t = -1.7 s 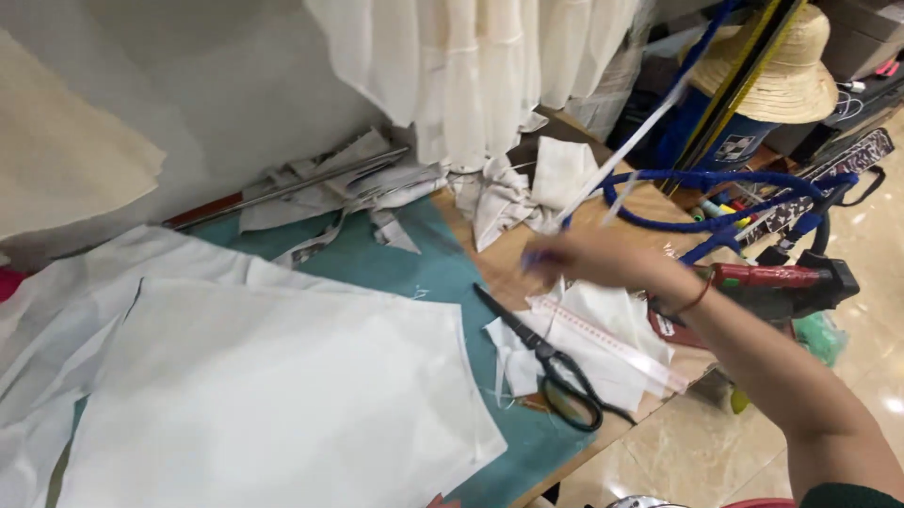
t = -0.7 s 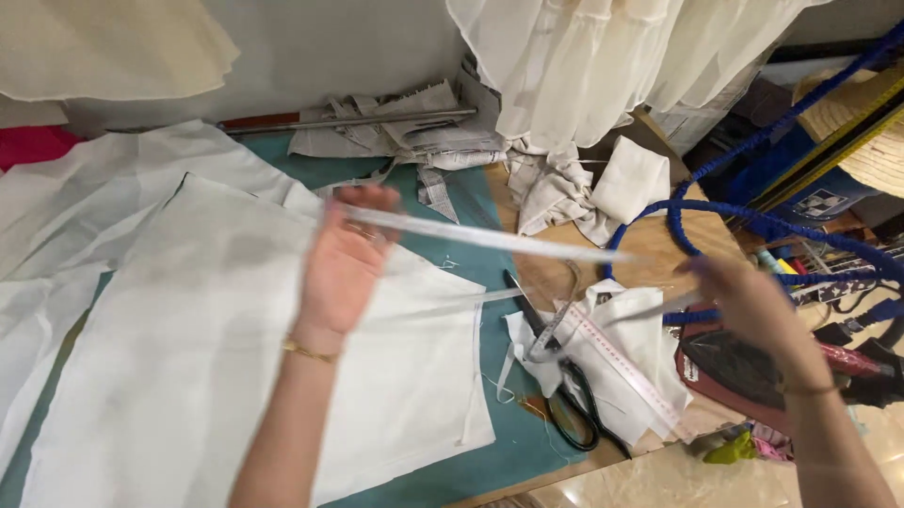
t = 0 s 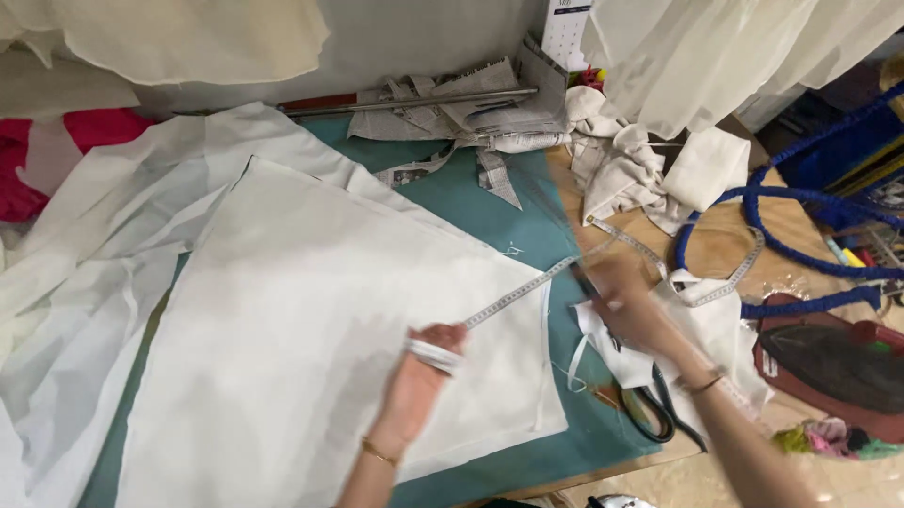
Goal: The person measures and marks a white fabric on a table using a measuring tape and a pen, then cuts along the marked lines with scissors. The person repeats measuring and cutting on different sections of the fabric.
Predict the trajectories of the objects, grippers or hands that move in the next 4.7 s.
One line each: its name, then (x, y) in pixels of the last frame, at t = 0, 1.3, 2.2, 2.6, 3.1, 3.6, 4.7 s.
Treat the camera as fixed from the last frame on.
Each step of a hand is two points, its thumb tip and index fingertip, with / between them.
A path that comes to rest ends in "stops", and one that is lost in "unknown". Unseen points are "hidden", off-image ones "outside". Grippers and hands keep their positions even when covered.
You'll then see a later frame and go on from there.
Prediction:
white measuring tape: (530, 286) (575, 269) (579, 255) (579, 253) (584, 249) stops
thin blue pen: hidden (620, 423) (762, 403) (758, 404) (763, 404) (760, 401) (766, 405)
left hand: (410, 328)/(447, 328) (495, 376)/(518, 391) (692, 415)/(712, 378) stops
right hand: (595, 304)/(593, 275) (625, 405)/(596, 385) (760, 392)/(745, 392) (747, 385)/(742, 397) stops

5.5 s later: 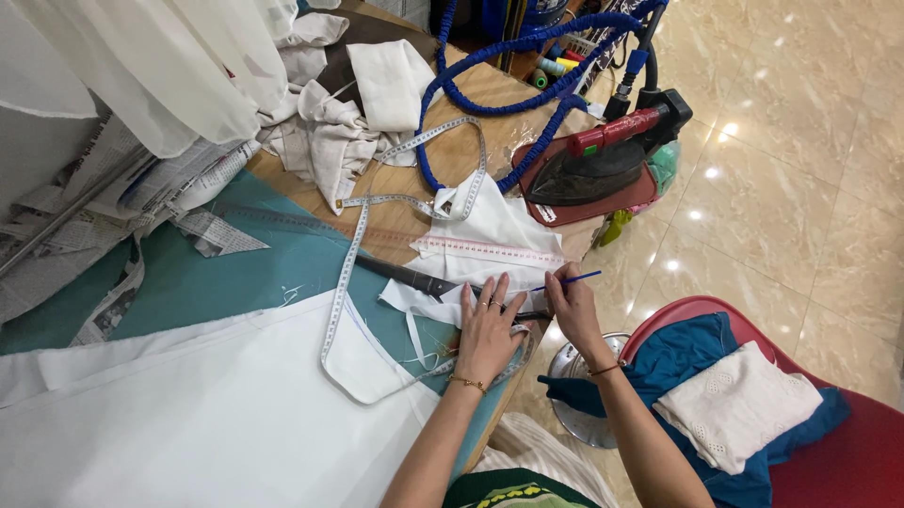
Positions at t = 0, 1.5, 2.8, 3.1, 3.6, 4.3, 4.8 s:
thin blue pen: (568, 281) (571, 281) (572, 279) (571, 279) (568, 279) (571, 280) (589, 290)
right hand: (549, 277)/(554, 285) (551, 275)/(558, 285) (553, 274)/(559, 283) (552, 274)/(558, 283) (550, 275)/(554, 283) (552, 276)/(558, 284) (576, 281)/(565, 288)

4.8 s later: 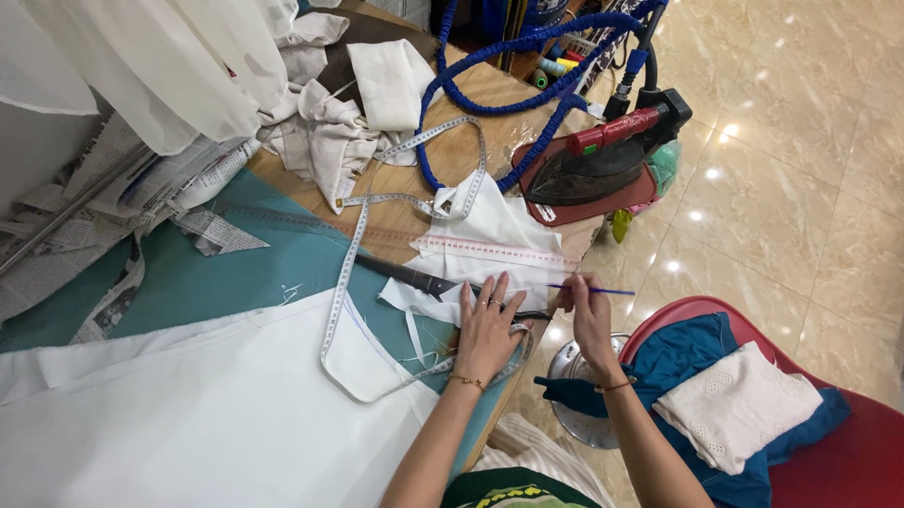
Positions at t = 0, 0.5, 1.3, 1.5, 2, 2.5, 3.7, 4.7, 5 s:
white measuring tape: (349, 260) (336, 285) (474, 291) (480, 301) (484, 312) (493, 297) stops
thin blue pen: (590, 289) (544, 347) (521, 368) (520, 382) (476, 447) (423, 462) (434, 379) (453, 496) (457, 472)
left hand: (528, 328)/(522, 291) (496, 332)/(508, 287) (461, 419)/(442, 373) (459, 436)/(459, 418) outside outside outside (408, 475)/(413, 473) (361, 460)/(373, 459)
right hand: (578, 280)/(567, 287) (528, 348)/(520, 322) (491, 370)/(478, 363) (483, 393)/(473, 385) (474, 447)/(457, 431) (435, 463)/(420, 453) (431, 389)/(423, 374) (454, 498)/(443, 483) (461, 471)/(453, 461)

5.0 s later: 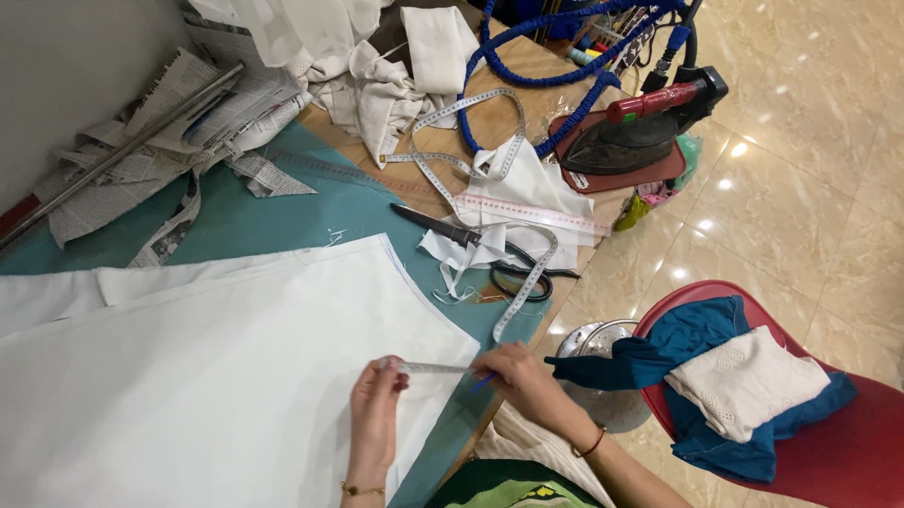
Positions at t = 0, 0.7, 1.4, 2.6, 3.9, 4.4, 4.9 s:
white measuring tape: (525, 229) (536, 226) (477, 182) (471, 194) (480, 212) stops
thin blue pen: (483, 380) (457, 327) (486, 217) (425, 330) (428, 320) (425, 312) (422, 316)
left hand: (394, 365)/(405, 368) (400, 305)/(413, 303) (422, 258)/(424, 260) (419, 281)/(416, 296) (393, 254)/(383, 264) (390, 254)/(388, 255) (397, 255)/(387, 255)
right hand: (487, 379)/(480, 369) (453, 332)/(443, 299) (482, 217)/(479, 208) (435, 318)/(414, 302) (436, 309)/(434, 300) (432, 308)/(430, 301) (427, 310)/(427, 303)

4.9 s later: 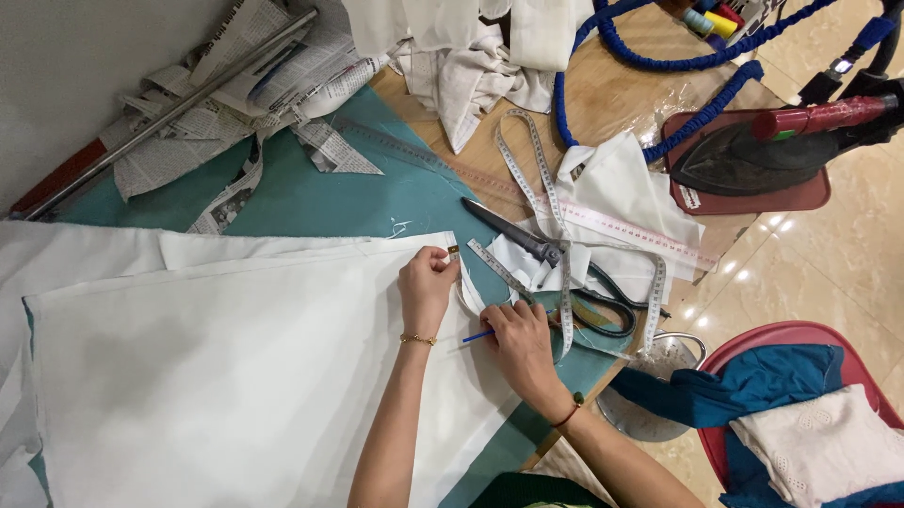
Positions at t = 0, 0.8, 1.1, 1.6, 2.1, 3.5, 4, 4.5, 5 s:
white measuring tape: (559, 226) (558, 226) (557, 226) (558, 228) (560, 240) (561, 252) (564, 257) (562, 262) (562, 271)
thin blue pen: (479, 336) (481, 333) (481, 333) (483, 331) (520, 364) (496, 347) (492, 354) (522, 363) (542, 387)
left hand: (458, 261)/(446, 257) (450, 259)/(445, 255) (449, 256)/(446, 252) (453, 257)/(447, 251) (456, 259)/(447, 255) (458, 260)/(447, 256) (486, 327)/(488, 315) (485, 336)/(484, 333) (484, 337)/(483, 334)
right hand: (485, 330)/(486, 322) (488, 327)/(486, 315) (489, 326)/(487, 316) (490, 329)/(490, 319) (518, 369)/(523, 358) (501, 351)/(501, 343) (499, 353)/(503, 347) (521, 369)/(522, 356) (545, 396)/(541, 382)

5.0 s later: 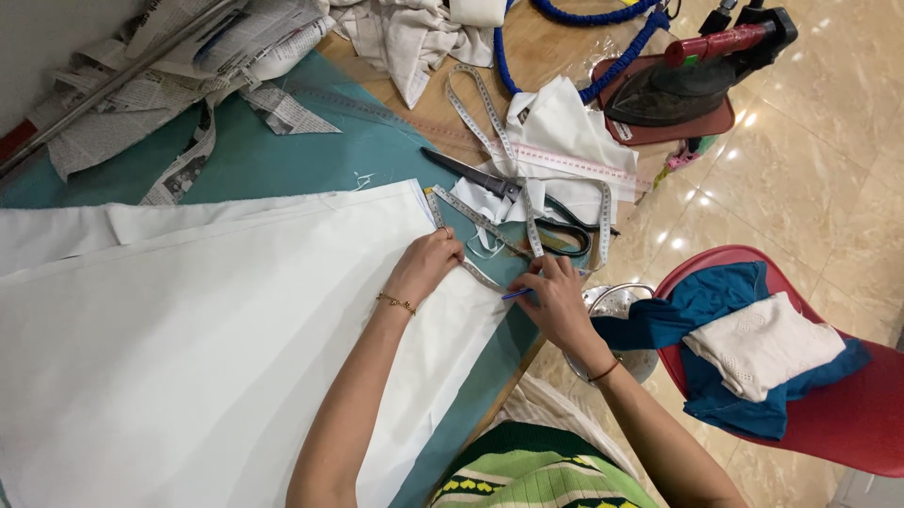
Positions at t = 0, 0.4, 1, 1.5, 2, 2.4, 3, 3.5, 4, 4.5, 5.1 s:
white measuring tape: (521, 183) (521, 185) (520, 185) (521, 184) (521, 185) (522, 186) (537, 170) (541, 103) stops
thin blue pen: (516, 294) (517, 294) (514, 295) (514, 296) (513, 297) (513, 296) (584, 179) (456, 162) (315, 181) (421, 167) (546, 133)
large crumpled sheer white fabric: (56, 233) (56, 233) (56, 233) (56, 233) (56, 233) (56, 233) (56, 233) (56, 233) outside outside outside
left hand: (458, 260)/(457, 257) (459, 259)/(458, 257) (459, 261)/(459, 259) (459, 261)/(459, 258) (459, 261)/(458, 258) (460, 261)/(459, 258) (473, 263)/(464, 232) (490, 283)/(481, 268) (515, 297)/(505, 283) (526, 294)/(517, 279) (544, 323)/(536, 305)
right hand: (519, 301)/(514, 289) (516, 301)/(514, 291) (517, 302)/(516, 292) (518, 301)/(515, 292) (518, 302)/(515, 292) (519, 302)/(517, 292) (574, 188)/(572, 180) (456, 165)/(448, 154) (312, 190)/(317, 182) (419, 167)/(405, 149) (558, 133)/(542, 120)

